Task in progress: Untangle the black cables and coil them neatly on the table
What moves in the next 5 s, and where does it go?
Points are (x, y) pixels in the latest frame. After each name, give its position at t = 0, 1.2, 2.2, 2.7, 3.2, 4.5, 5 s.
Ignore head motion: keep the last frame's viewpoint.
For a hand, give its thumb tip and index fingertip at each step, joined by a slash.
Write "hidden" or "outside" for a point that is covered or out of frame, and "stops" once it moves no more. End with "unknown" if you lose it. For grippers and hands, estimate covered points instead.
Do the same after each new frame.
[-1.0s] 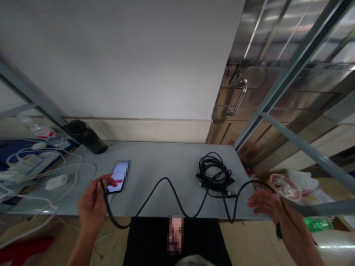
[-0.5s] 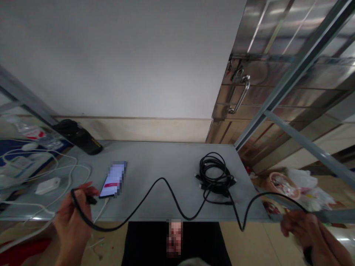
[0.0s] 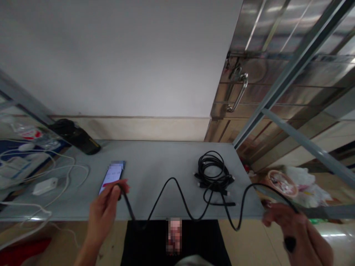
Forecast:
black cable: (183, 198) (197, 232) (164, 194) (167, 193) (166, 196) (154, 174) (154, 174)
left hand: (121, 187)/(126, 185) (194, 207)/(201, 210) (162, 186)/(160, 196) (164, 183)/(159, 196) (158, 207)/(160, 205) (155, 189)/(156, 184) (152, 190)/(154, 187)

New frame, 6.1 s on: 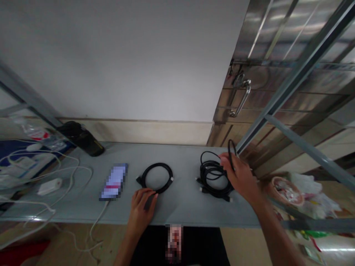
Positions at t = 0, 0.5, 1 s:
black cable: (229, 158) (215, 170) hidden
right hand: (223, 160)/(220, 159) (204, 183)/(208, 183) unknown

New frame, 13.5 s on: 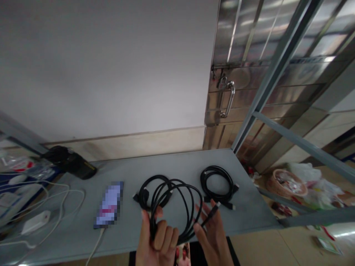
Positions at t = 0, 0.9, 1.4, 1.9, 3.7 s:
black cable: (176, 210) (155, 197) (156, 194) stops
black cable: (217, 185) (217, 185) (217, 185) (217, 185) (207, 215)
left hand: (146, 212)/(161, 214) (145, 206)/(140, 192) (161, 223)/(162, 205) (159, 219)/(153, 198) (205, 256)/(203, 227)
right hand: (201, 226)/(211, 202) (162, 210)/(168, 191) (196, 202)/(195, 186) (217, 202)/(214, 195) (211, 228)/(205, 214)

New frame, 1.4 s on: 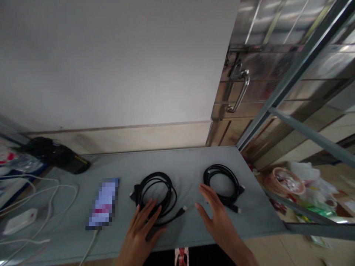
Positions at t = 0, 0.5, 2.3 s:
black cable: (222, 185) (222, 185) (215, 224)
left hand: (161, 225)/(161, 207) (158, 220)/(152, 198) outside/(211, 241)
right hand: (200, 205)/(199, 188) (221, 205)/(218, 196) (224, 246)/(212, 224)

